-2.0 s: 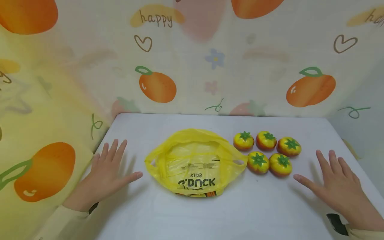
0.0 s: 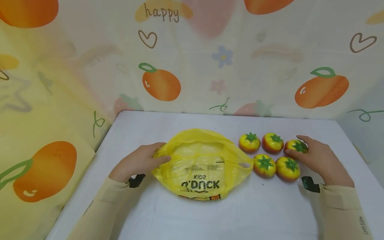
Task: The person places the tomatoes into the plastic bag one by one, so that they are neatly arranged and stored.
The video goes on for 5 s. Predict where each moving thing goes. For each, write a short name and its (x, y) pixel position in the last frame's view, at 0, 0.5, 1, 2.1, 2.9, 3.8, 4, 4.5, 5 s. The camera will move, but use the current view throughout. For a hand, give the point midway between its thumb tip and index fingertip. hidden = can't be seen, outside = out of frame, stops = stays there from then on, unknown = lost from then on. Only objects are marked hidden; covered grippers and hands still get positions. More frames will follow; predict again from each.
yellow-red tomato with green top: (296, 149) (297, 149) (301, 145) (191, 141) (185, 149) (186, 151) stops
right hand: (288, 144) (289, 146) (291, 140) (183, 141) (177, 149) (177, 151) (177, 151) (178, 150) (207, 148)

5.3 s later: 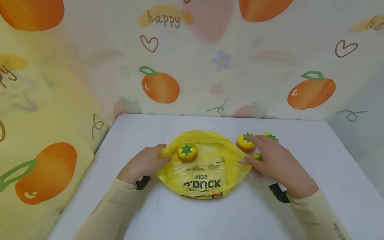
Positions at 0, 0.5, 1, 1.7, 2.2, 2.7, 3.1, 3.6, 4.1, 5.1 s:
yellow-red tomato with green top: (283, 166) (283, 166) (283, 165) (283, 164) (287, 154) (264, 139) (236, 137) (211, 141) (208, 145) (208, 149)
right hand: (241, 149) (277, 160) (273, 163) (273, 163) (277, 153) (253, 139) (227, 136) (203, 141) (199, 145) (199, 148)

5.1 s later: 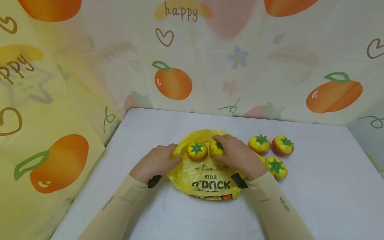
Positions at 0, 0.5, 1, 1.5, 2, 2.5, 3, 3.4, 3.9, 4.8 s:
left hand: (177, 153) (177, 153) (177, 153) (177, 154) (174, 151) (173, 148) (171, 147) (172, 147) (172, 148) (174, 150)
right hand: (210, 148) (210, 148) (210, 148) (210, 148) (215, 146) (259, 141) (277, 138) (274, 138) stops

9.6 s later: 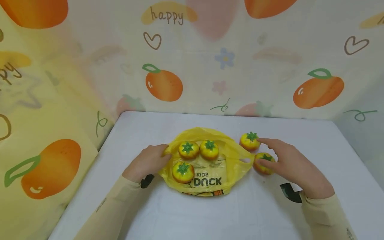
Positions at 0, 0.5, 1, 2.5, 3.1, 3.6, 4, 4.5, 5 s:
yellow-red tomato with green top: (264, 163) (264, 163) (263, 161) (266, 144) (237, 142) (216, 148) (209, 154) (206, 162) (203, 172)
right hand: (251, 151) (253, 156) (251, 160) (253, 144) (226, 142) (207, 149) (199, 156) (196, 163) (194, 173)

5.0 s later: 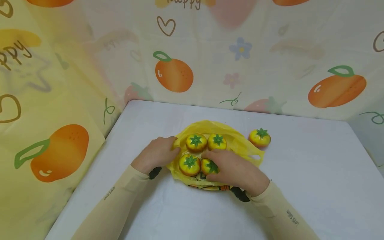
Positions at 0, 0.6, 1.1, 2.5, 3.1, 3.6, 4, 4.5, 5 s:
right hand: (201, 168) (200, 171) (199, 172) (248, 131) (253, 128) (249, 132) (249, 133) stops

